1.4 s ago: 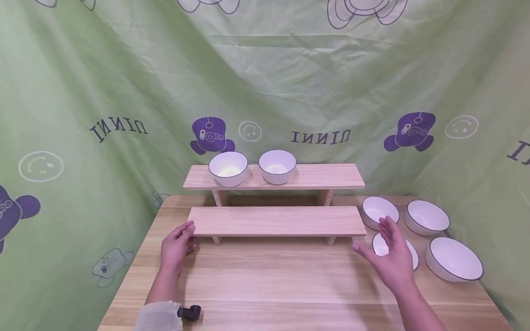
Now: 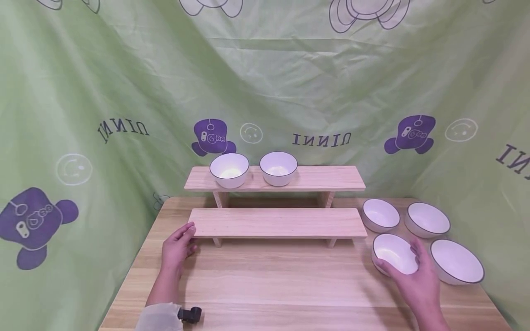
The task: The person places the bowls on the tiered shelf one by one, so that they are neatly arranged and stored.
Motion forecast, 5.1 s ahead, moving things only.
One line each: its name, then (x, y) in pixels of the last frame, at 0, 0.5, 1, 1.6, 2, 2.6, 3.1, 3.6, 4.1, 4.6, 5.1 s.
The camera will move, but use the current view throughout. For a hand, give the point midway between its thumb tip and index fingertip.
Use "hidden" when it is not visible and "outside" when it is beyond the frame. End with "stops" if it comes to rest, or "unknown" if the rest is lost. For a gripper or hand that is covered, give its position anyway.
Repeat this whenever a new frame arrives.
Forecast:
white bowl with dark rim: (394, 255) (395, 255) (395, 256) (393, 256) (394, 256) (397, 254) (397, 249) (392, 243) (386, 232) (377, 216) (369, 208)
right hand: (400, 252) (406, 255) (405, 260) (402, 260) (401, 259) (399, 258) (400, 251) (398, 246) (390, 236) (383, 218) (377, 209)

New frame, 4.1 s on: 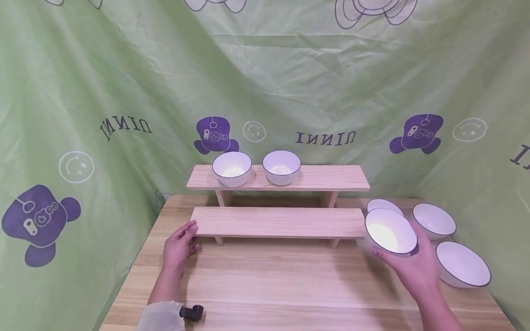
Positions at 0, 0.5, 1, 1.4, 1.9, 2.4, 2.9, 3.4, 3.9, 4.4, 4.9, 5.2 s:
white bowl with dark rim: (390, 234) (381, 217) (373, 208) (369, 202) (361, 193) (350, 183) (339, 174) (335, 169) stops
right hand: (394, 237) (388, 219) (381, 210) (376, 204) (368, 194) (356, 184) (345, 176) (341, 169) (339, 166) (342, 167) (345, 169) (351, 171)

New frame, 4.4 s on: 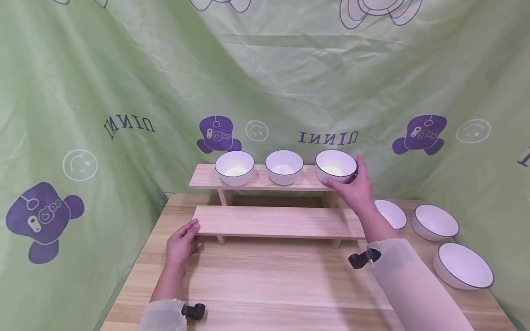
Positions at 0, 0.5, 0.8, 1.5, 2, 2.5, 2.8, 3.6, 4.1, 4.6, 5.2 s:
right hand: (344, 167) (347, 169) (354, 171) (370, 180) (384, 193) (393, 199) (399, 203) (410, 214) (415, 220) (422, 228) (431, 237)

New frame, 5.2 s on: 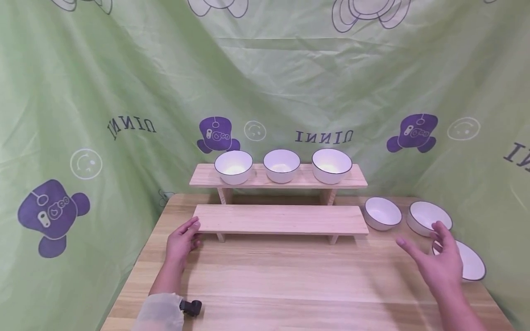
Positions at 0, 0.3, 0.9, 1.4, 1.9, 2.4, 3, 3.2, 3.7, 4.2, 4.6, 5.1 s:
right hand: (423, 231) (427, 235) (435, 241) (441, 245) (451, 248) (461, 253) (463, 260) (465, 262) (460, 262) (454, 261) stops

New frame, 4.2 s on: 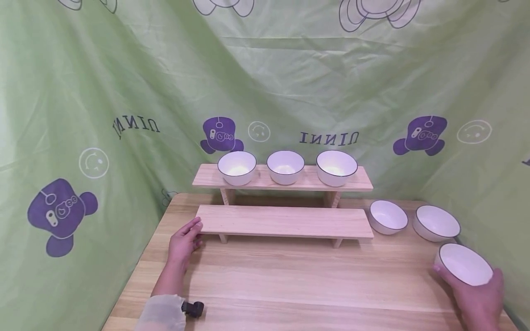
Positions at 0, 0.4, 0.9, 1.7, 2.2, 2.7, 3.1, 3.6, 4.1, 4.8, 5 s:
white bowl with dark rim: (464, 267) (464, 266) (464, 267) (465, 265) (463, 261) (457, 258) (451, 255) (440, 250) (429, 246) (408, 242) (402, 241)
right hand: (463, 267) (463, 267) (464, 267) (465, 265) (462, 262) (463, 260) (453, 256) (446, 252) (438, 249) (417, 244) (410, 243)

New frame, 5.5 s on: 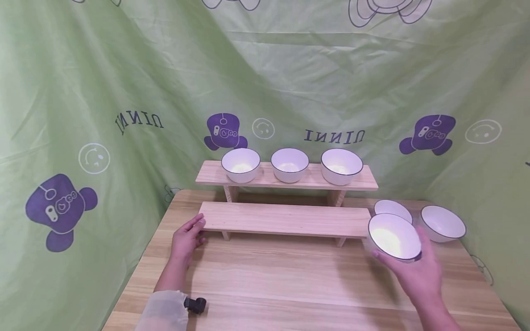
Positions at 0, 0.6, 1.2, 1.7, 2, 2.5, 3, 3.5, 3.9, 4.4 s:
white bowl with dark rim: (393, 239) (376, 236) (356, 233) (343, 231) (334, 230) (323, 227) (306, 226) (292, 225) (281, 225) (270, 223)
right hand: (401, 242) (383, 240) (361, 235) (347, 231) (338, 231) (327, 229) (308, 227) (295, 228) (284, 227) (273, 225)

